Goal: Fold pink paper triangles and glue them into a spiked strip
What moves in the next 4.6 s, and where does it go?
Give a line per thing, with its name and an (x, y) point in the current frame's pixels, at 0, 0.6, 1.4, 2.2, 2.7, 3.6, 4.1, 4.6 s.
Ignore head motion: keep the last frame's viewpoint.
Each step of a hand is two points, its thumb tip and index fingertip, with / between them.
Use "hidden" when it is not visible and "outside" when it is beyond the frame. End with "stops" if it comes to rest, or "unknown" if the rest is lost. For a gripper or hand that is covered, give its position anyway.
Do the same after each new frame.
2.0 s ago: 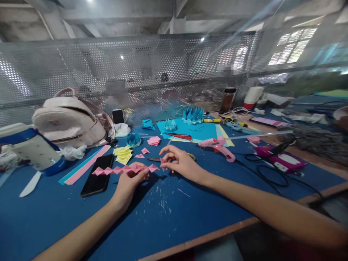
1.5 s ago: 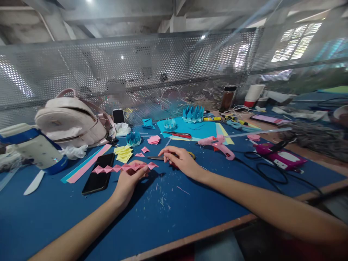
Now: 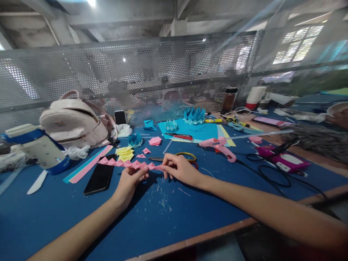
pink spiked paper strip: (132, 165) (131, 165) (134, 164) (135, 163) stops
left hand: (150, 167)/(147, 171) (150, 167)/(146, 174) (154, 170)/(151, 172) (153, 169)/(151, 173) (156, 172)/(153, 173) (156, 172)/(152, 175) (156, 174)/(154, 168) (157, 176)/(155, 170)
right hand: (158, 167)/(164, 169) (157, 168)/(164, 169) (156, 169)/(164, 170) (156, 172)/(162, 174) (154, 173)/(160, 174) (155, 172)/(161, 173) (155, 174)/(161, 175) (155, 177)/(161, 178)

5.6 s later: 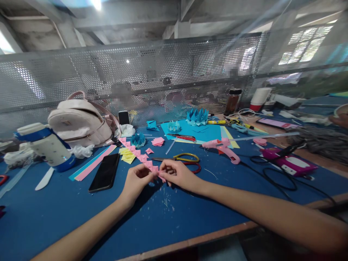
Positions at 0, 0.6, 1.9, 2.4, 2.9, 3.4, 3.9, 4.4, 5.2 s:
pink spiked paper strip: (141, 157) (130, 171) (130, 171) (130, 172) (130, 171) (129, 170) (130, 171) (129, 170) (139, 168)

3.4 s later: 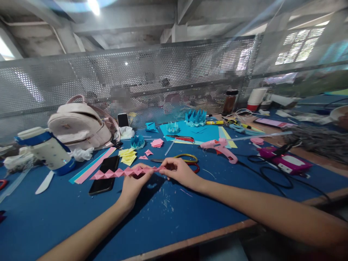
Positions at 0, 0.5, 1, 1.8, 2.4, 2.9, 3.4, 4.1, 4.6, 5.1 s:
pink spiked paper strip: (128, 172) (129, 173) (128, 172) (138, 169) stops
right hand: (157, 172)/(161, 172) (157, 174)/(160, 173) (157, 174)/(160, 173) (158, 174)/(162, 173) (159, 176)/(164, 175) (161, 172)/(164, 173) (162, 166)/(167, 169) (165, 161)/(169, 168) (162, 165)/(167, 170) (165, 158)/(164, 171)

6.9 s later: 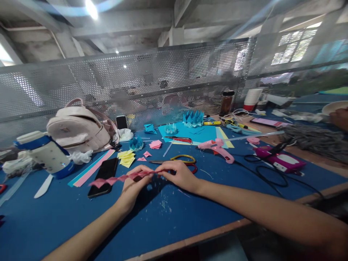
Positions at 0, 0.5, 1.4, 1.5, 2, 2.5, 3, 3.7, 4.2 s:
pink spiked paper strip: (126, 177) (128, 174) (133, 169) (131, 177) (128, 175) (124, 178) (129, 172) (126, 174) (128, 172)

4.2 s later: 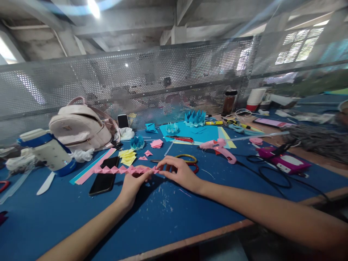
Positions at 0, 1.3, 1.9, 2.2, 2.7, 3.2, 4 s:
left hand: (155, 169)/(153, 174) (153, 169)/(153, 174) (152, 168)/(151, 172) (152, 168)/(152, 172) (151, 167)/(151, 170) (152, 164)/(150, 167) (151, 164)/(149, 166)
right hand: (158, 173)/(157, 170) (158, 174)/(159, 174) (158, 171)/(162, 172) (159, 171)/(162, 172) (186, 181)/(179, 182) (231, 163)/(230, 155) unknown

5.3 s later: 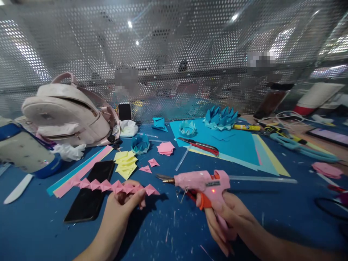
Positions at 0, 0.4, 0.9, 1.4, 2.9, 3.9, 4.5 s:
pink spiked paper strip: (116, 187) (117, 186) (117, 187) (115, 190) (115, 199) (116, 198) (112, 198)
pink hot glue gun: (208, 186) (204, 192) (206, 188) (204, 194) (206, 192) (206, 191) (207, 189)
left hand: (147, 186)/(142, 191) (147, 186)/(141, 192) (147, 186)/(142, 192) (149, 192)/(146, 196) (152, 195)/(148, 197) (152, 194)/(147, 195) (149, 192)/(144, 193)
right hand: (207, 197)/(207, 220) (207, 202)/(200, 219) (203, 198)/(193, 204) (202, 205)/(194, 212) (203, 201)/(209, 222) (204, 201)/(217, 233) (204, 199)/(217, 229)

